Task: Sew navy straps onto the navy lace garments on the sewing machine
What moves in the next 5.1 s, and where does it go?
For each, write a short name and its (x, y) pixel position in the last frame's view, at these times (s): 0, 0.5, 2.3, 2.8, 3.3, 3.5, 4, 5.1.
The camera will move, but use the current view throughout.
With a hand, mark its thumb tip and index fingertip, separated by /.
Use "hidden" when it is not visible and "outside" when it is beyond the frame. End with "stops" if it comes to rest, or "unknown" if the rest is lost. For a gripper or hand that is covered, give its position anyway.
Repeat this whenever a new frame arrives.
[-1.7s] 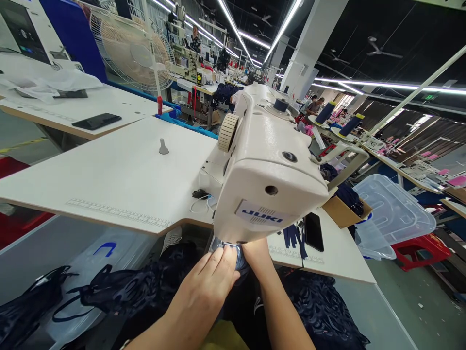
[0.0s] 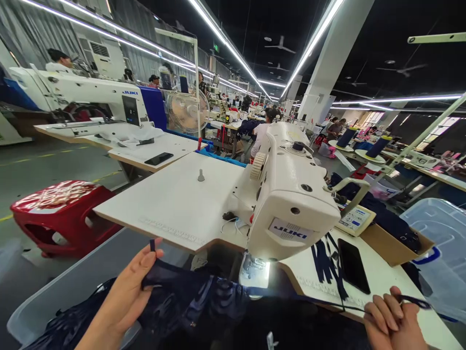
navy lace garment with straps: (233, 316) (261, 315) (258, 327) (265, 320) (269, 326) (267, 323) (260, 303) (266, 298)
left hand: (159, 254)/(159, 245) (256, 298)/(258, 293) (258, 306)/(249, 304) (264, 310)/(264, 309) (259, 316)/(266, 314) (263, 311)/(260, 310) (243, 293)/(252, 278) (263, 290)/(269, 273)
right hand: (398, 292)/(398, 294) (270, 301)/(265, 295) unknown

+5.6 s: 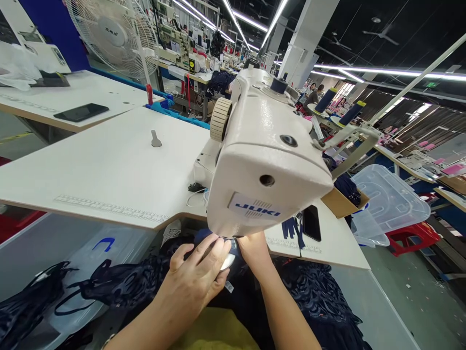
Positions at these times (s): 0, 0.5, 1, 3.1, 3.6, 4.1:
navy lace garment with straps: (234, 270) (233, 272) (226, 276) hidden hidden hidden

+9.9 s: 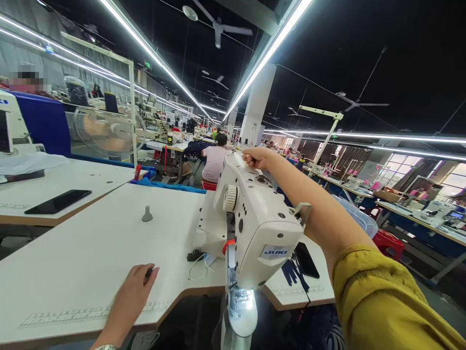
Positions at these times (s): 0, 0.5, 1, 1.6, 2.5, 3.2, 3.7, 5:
metal bobbin case: (149, 273) (150, 273) (150, 272) (151, 273) (150, 273) (149, 273) outside hidden
left hand: (158, 269)/(155, 269) (159, 271)/(155, 268) (160, 270)/(155, 269) (160, 270)/(155, 268) (160, 269)/(155, 268) (161, 266)/(157, 261) outside/(194, 340) outside
right hand: (246, 153)/(247, 159) (271, 178)/(268, 183) (270, 170)/(269, 177) (267, 173)/(267, 181) (269, 171)/(268, 177) (269, 179)/(270, 185) (314, 266)/(295, 272) outside

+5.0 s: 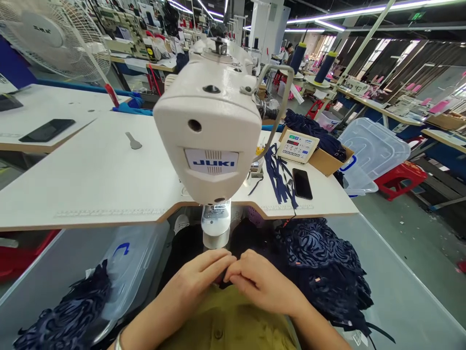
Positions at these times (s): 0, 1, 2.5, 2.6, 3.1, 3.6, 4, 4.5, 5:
metal bobbin case: hidden (220, 254) (237, 250) (237, 251) (238, 256) (234, 250) (233, 251) (229, 254) (230, 255)
black thread snips: hidden hidden (251, 241) (247, 241) (253, 231) hidden hidden hidden hidden
left hand: (216, 273)/(237, 260) (216, 258)/(226, 245) (236, 244)/(240, 231) (236, 246)/(240, 231) (235, 249)/(240, 236) (232, 248)/(236, 237) (233, 251)/(232, 251) (226, 247)/(232, 248) (226, 247)/(231, 250)
right hand: (233, 280)/(228, 285) (239, 289)/(231, 307) (249, 243)/(252, 241) (248, 243)/(251, 241) (254, 235)/(256, 235) (243, 249)/(242, 249) (237, 247)/(237, 251) (235, 250)/(239, 257) (235, 252)/(239, 259)

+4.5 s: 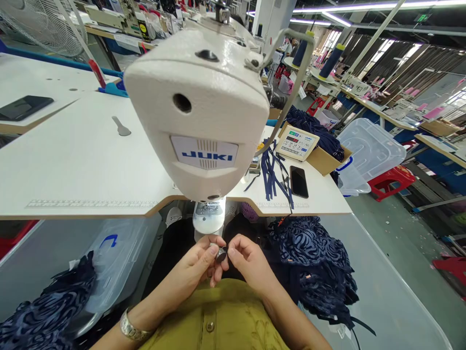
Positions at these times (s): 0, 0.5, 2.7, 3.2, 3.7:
stack of navy lace garments: (315, 267) (315, 267) (318, 263) (273, 250) (267, 255)
left hand: (218, 246)/(224, 246) (218, 246)/(223, 249) (201, 222)/(193, 224) (203, 208)/(196, 192) (191, 220)/(202, 215)
right hand: (228, 250)/(231, 257) (227, 252)/(231, 258) (344, 242)/(336, 237) (285, 239)/(282, 237) (282, 243)/(279, 241)

